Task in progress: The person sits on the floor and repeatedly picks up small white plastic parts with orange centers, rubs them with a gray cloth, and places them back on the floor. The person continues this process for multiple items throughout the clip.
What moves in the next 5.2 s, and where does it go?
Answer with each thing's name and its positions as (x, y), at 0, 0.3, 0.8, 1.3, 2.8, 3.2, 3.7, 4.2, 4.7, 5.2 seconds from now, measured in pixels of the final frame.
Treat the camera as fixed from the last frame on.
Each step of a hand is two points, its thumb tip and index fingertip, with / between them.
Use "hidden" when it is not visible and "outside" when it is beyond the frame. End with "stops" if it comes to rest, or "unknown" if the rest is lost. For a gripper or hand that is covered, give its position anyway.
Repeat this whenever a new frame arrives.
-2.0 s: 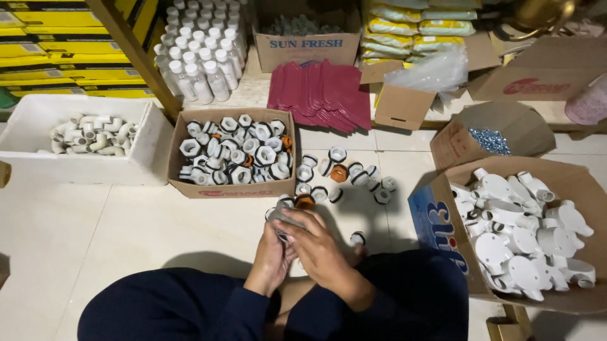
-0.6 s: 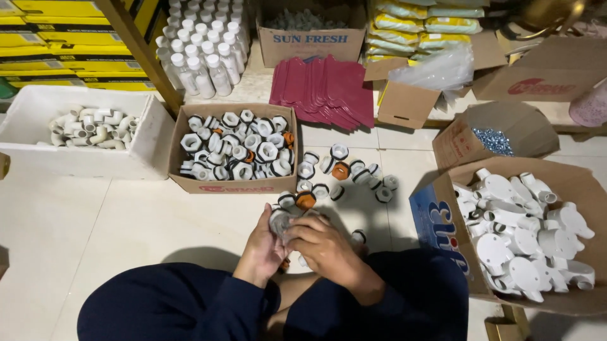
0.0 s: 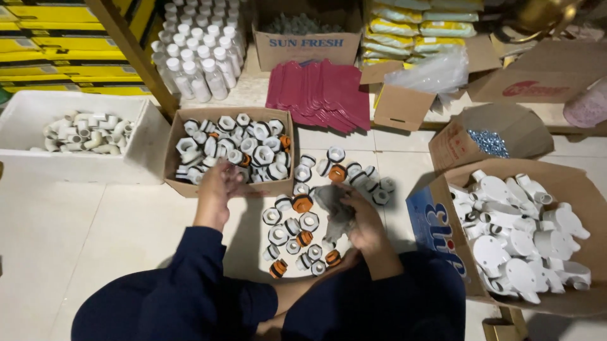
gray cloth: (333, 208) (337, 201) (331, 204) (307, 206) (351, 199) (354, 200) (346, 203) (307, 215) (308, 218) (310, 220)
white plastic fitting with black ring: (272, 252) (276, 250) (281, 247) (290, 223) hidden hidden hidden hidden hidden hidden
white plastic fitting with black ring: (356, 241) (356, 241) (356, 241) (356, 241) (356, 241) (336, 234) (315, 226) (295, 219) (291, 224) (288, 217)
left hand: (225, 161)/(233, 165) (282, 266)/(267, 245) (290, 244)/(284, 250) (299, 236)/(288, 216) (262, 168)/(268, 170) (362, 257)/(360, 245) (322, 246)/(326, 239) (286, 213)/(298, 214) (279, 214)/(287, 228) (278, 211)/(296, 211)
right hand: (339, 198)/(336, 182) (330, 200)/(339, 184) (331, 200)/(330, 192) (313, 210)/(302, 205) (356, 186)/(363, 178) (356, 188)/(357, 182) (347, 191)/(346, 183) (301, 222)/(294, 207) (316, 221)/(304, 222) (307, 223)/(298, 214)

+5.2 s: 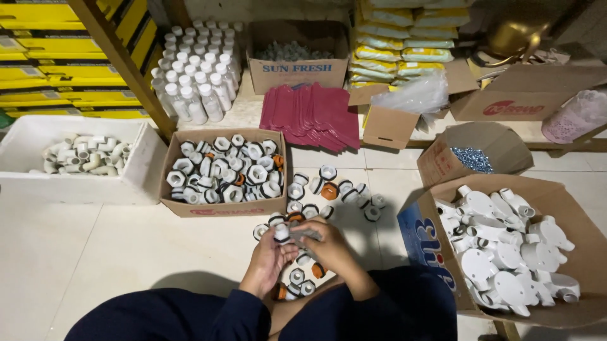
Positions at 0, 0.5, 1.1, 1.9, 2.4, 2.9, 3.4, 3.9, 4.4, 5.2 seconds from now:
gray cloth: (304, 235) (318, 218) (328, 224) (288, 226) (319, 222) (316, 222) (298, 213) (314, 218) (331, 223) (307, 230)
white plastic fitting with black ring: (282, 232) (265, 209) hidden hidden hidden hidden hidden hidden hidden hidden
large white plastic fitting with black ring: (266, 249) (266, 249) (271, 239) (279, 226) (285, 229) (290, 215) (286, 213) (288, 223) hidden hidden
small white plastic fitting with black ring: (278, 262) (278, 262) (278, 262) (278, 262) (278, 262) (278, 262) (278, 262) (278, 262) (278, 262) (287, 232)
left hand: (273, 227)/(290, 227) (260, 214)/(248, 210) (276, 256)/(265, 242) (271, 216)/(283, 231) (289, 222)/(297, 225) (286, 224)/(281, 206) (289, 225)/(283, 204) (275, 227)/(284, 219) (229, 186)/(230, 183) (282, 228)/(291, 237)
right hand: (302, 238)/(292, 230) (321, 225)/(312, 218) (327, 213)/(329, 204) (294, 242)/(279, 234) (314, 224)/(315, 202) (314, 217)/(316, 201) (305, 231)/(292, 214) (327, 224)/(315, 227) (336, 219)/(329, 206) (308, 226)/(300, 212)

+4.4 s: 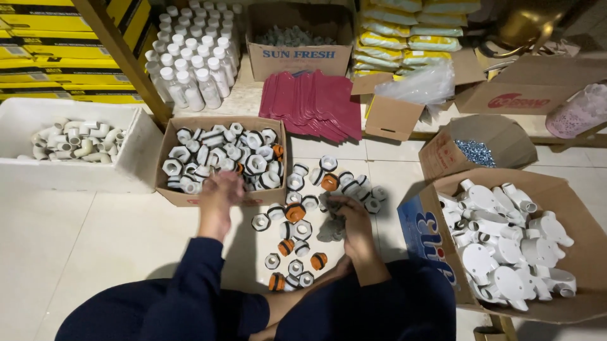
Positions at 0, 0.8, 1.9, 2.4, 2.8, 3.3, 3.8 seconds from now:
gray cloth: (331, 216) (308, 222) (313, 216) (296, 209) (316, 222) (329, 214) (327, 217)
small white plastic fitting with black ring: (272, 260) (289, 227) (292, 216) (288, 213) (271, 198) hidden hidden
left hand: (228, 177)/(228, 173) (281, 219)/(290, 229) (282, 215)/(293, 202) (281, 214)/(288, 203) (259, 194)/(265, 193) (261, 190)/(260, 195) (281, 273)/(281, 272)
right hand: (337, 212)/(329, 198) (308, 219)/(300, 205) (321, 221)/(307, 208) (309, 221)/(290, 219) (321, 219)/(311, 203) (333, 207)/(333, 193) (330, 211)/(328, 197)

